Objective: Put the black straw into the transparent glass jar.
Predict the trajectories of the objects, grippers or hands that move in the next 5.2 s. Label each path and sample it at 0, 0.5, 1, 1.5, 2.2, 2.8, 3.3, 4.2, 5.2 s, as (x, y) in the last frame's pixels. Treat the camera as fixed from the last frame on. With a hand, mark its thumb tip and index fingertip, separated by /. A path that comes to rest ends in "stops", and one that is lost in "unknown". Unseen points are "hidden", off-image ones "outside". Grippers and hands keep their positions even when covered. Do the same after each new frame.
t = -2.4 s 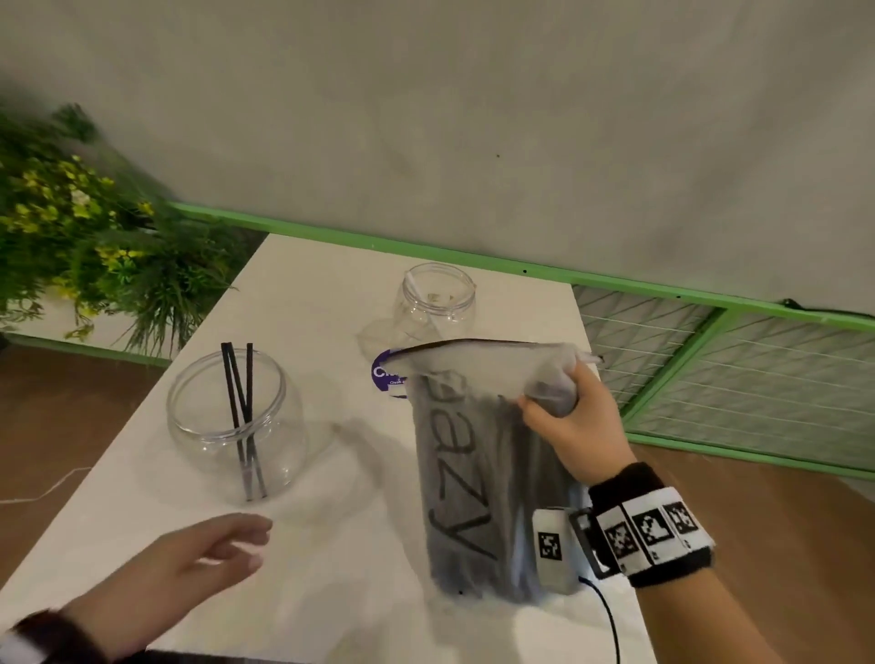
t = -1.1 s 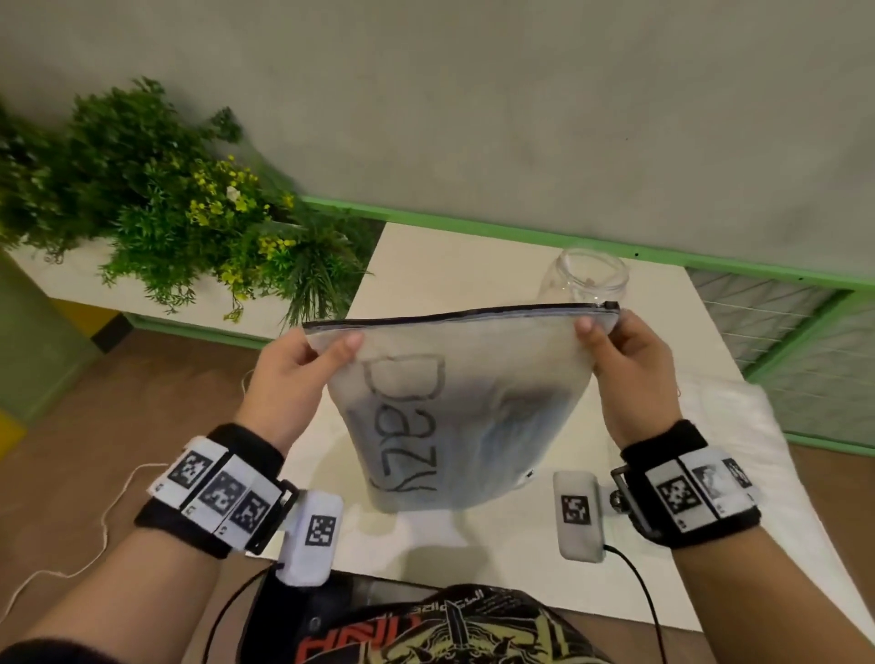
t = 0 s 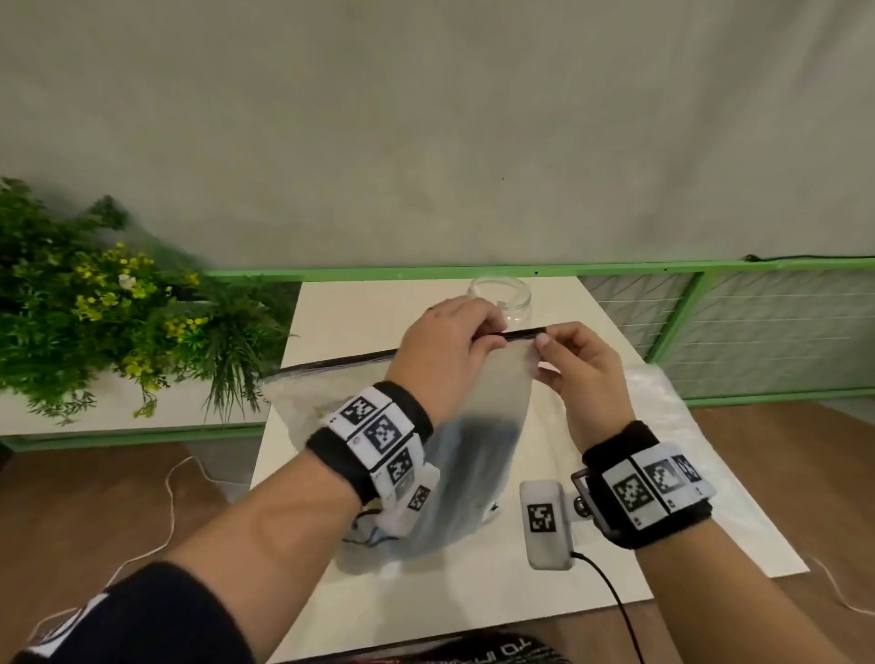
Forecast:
frosted plastic zip bag: (444, 452) (432, 437) (455, 441) (464, 436) (455, 446) (465, 466) (491, 464) (493, 469) (472, 501)
bundle of black straws: (462, 479) (449, 471) (466, 477) (471, 470) (447, 407) (462, 418) (462, 428) (484, 441) (478, 448)
left hand: (502, 338)/(500, 330) (301, 357)/(303, 350) (398, 359)/(359, 385) (405, 401)/(394, 354) (415, 440)/(406, 340) (428, 405)/(431, 339) (493, 453)/(462, 358) (484, 454)/(466, 366) (482, 463)/(464, 388)
right hand: (537, 340)/(540, 342) (561, 327)/(566, 327) (589, 338)/(590, 333) (563, 341)/(561, 320) (531, 385)/(512, 389) (563, 440)/(532, 423) (547, 414)/(526, 405) (547, 446)/(534, 423) (461, 499)/(468, 426)

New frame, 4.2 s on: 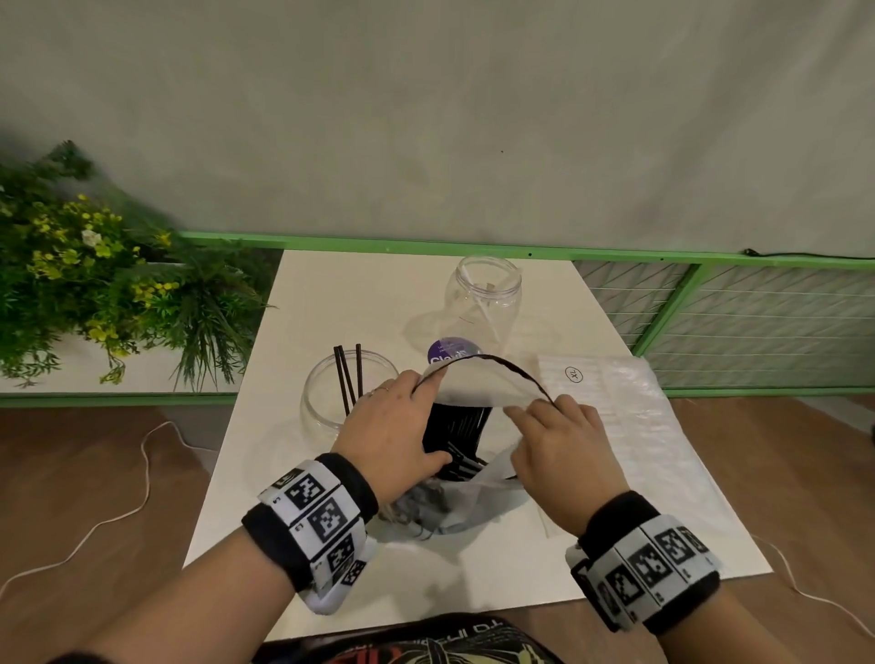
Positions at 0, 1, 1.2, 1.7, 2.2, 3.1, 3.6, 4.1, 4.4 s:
frosted plastic zip bag: (465, 465) (441, 497) (438, 502) (435, 502) (435, 505) (447, 507) (437, 503) (425, 519) (428, 527)
left hand: (456, 450)/(444, 356) (454, 458)/(441, 378) (454, 462)/(444, 392) (451, 455)/(430, 400) (415, 430)/(410, 406) (415, 482)/(425, 432) (402, 461)/(398, 435) (387, 485)/(404, 469) (430, 517)/(416, 487)
right hand: (523, 445)/(512, 418) (430, 494)/(444, 416) (430, 494)/(450, 403) (450, 468)/(458, 415) (476, 452)/(473, 434) (480, 478)/(472, 436) (487, 477)/(485, 449) (456, 510)/(456, 480) (470, 504)/(463, 500)

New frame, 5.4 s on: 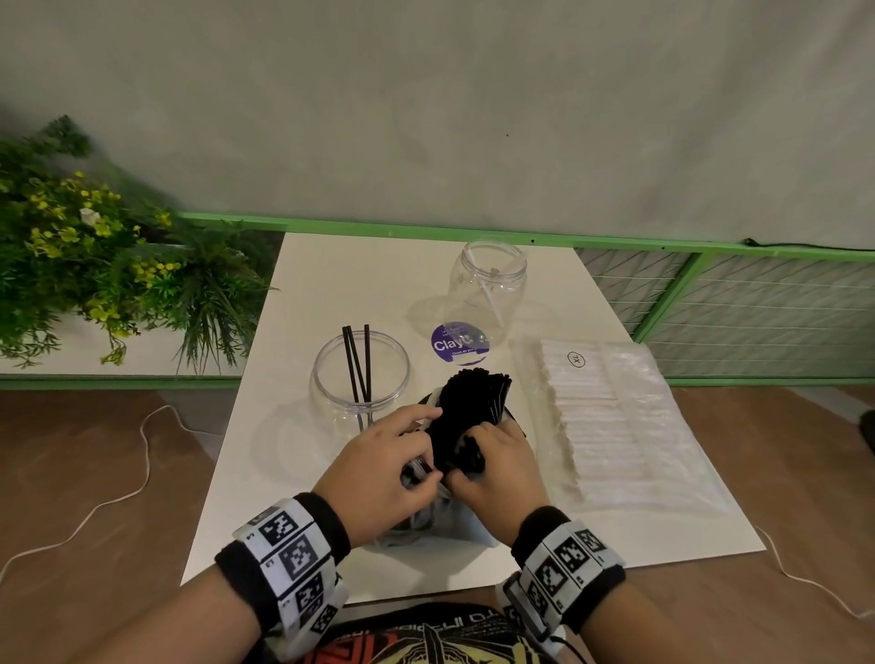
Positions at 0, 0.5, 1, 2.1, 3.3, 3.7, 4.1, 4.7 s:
frosted plastic zip bag: (437, 500) (460, 488) (461, 486) (463, 467) (443, 482) (449, 479) (465, 473) (466, 471)
left hand: (441, 480)/(425, 480) (436, 472)/(422, 468) (439, 477)/(428, 472) (430, 478)/(430, 440) (431, 480)/(431, 481) (425, 471)/(422, 470) (427, 466)/(425, 465) (424, 459)/(426, 459)
right hand: (449, 471)/(459, 459) (519, 420)/(525, 378) (507, 415)/(540, 361) (530, 394)/(553, 369) (436, 471)/(452, 435) (465, 443)/(470, 434) (505, 420)/(504, 392) (534, 400)/(518, 379)

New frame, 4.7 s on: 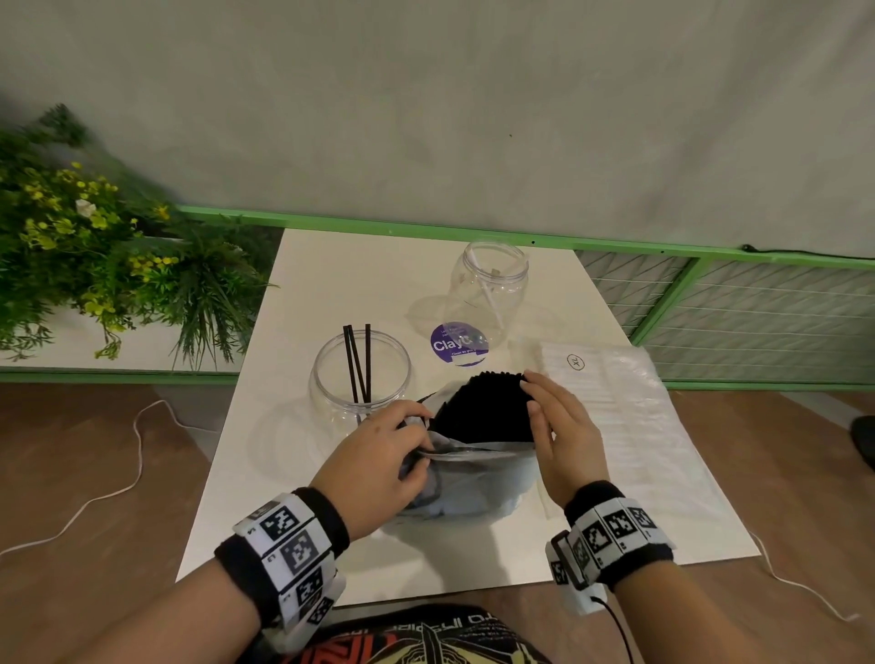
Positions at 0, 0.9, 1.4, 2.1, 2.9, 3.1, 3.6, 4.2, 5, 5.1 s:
frosted plastic zip bag: (468, 474) (463, 465) (445, 469) (445, 471) (439, 470) (451, 471) (459, 472) (468, 469) (450, 466) (445, 468)
left hand: (425, 461)/(427, 462) (414, 465)/(419, 460) (426, 481)/(439, 472) (402, 468)/(412, 476) (404, 471)/(416, 475) (431, 481)/(423, 476) (440, 455)/(445, 423) (435, 455)/(444, 448) (422, 457)/(440, 459) (428, 461)/(443, 464)
right hand: (536, 403)/(520, 382) (504, 384)/(510, 362) (437, 508)/(447, 445) (478, 465)/(486, 454) (457, 471)/(457, 446) (463, 449)/(478, 433) (507, 418)/(514, 383) (530, 405)/(515, 377) (438, 500)/(455, 437) (445, 504)/(456, 452)

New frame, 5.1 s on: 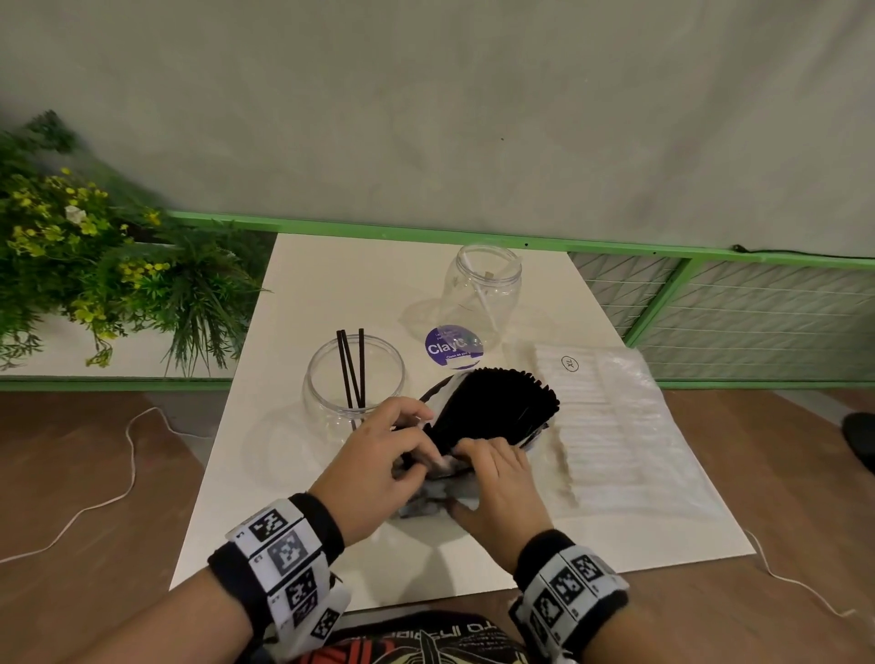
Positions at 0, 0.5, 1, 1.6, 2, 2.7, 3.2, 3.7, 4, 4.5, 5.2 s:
bundle of black straws: (492, 405) (491, 411) (489, 408) (486, 401) (486, 399) (485, 408) (494, 403) (485, 406) (485, 408) (470, 418) (487, 402)
left hand: (423, 465)/(437, 469) (441, 446)/(396, 430) (420, 450)/(416, 413) (413, 450)/(447, 392) (409, 447)/(436, 435) (433, 444)/(433, 413) (430, 449)/(440, 416) (425, 453)/(433, 411) (429, 451)/(437, 413) (430, 453)/(437, 417) (427, 447)/(438, 442)
right hand: (441, 508)/(450, 456) (457, 497)/(458, 488) (457, 469)/(458, 431) (442, 472)/(448, 429) (444, 463)/(445, 434) (488, 431)/(506, 377) (462, 449)/(459, 407) (475, 427)/(484, 402) (494, 421)/(509, 395) (467, 395)/(476, 385) (445, 495)/(448, 467)

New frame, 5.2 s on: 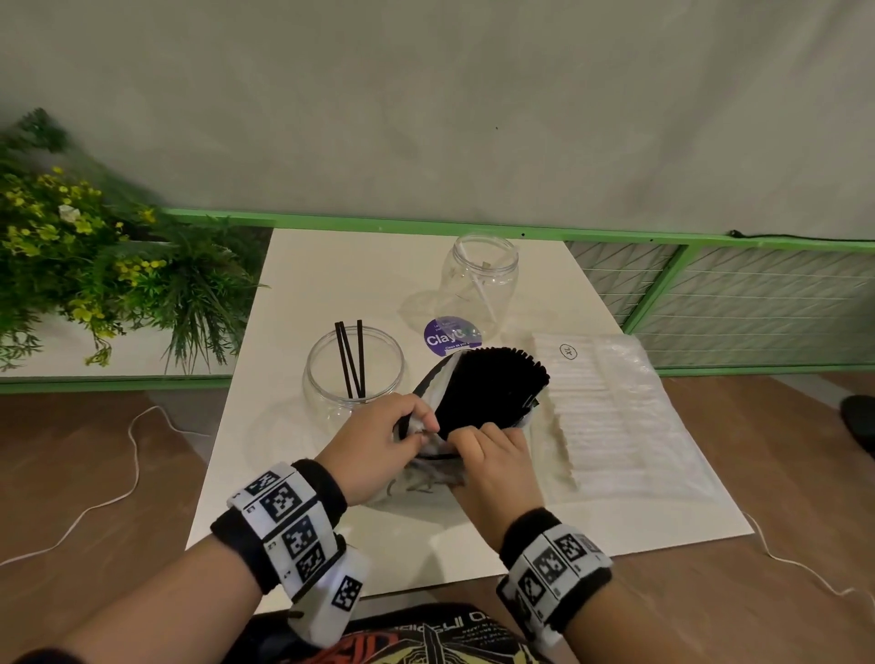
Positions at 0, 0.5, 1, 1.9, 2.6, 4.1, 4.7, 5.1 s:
frosted plastic zip bag: (437, 455) (434, 457) (437, 460) (454, 457) (463, 457) (479, 446) stops
bundle of black straws: (487, 389) (479, 393) (480, 389) (487, 395) (487, 393) (500, 380) stops
left hand: (428, 434)/(439, 429) (407, 447)/(421, 433) (420, 448)/(422, 436) (445, 444)/(442, 438) (437, 451)/(439, 449) (483, 445)/(463, 439) (454, 454)/(471, 409) (443, 452)/(467, 392)
right hand: (447, 482)/(449, 454) (448, 491)/(444, 468) (461, 458)/(470, 423) (504, 412)/(533, 378) (482, 403)/(510, 367) (507, 448)/(502, 452) (488, 474)/(491, 461) (506, 460)/(493, 450)

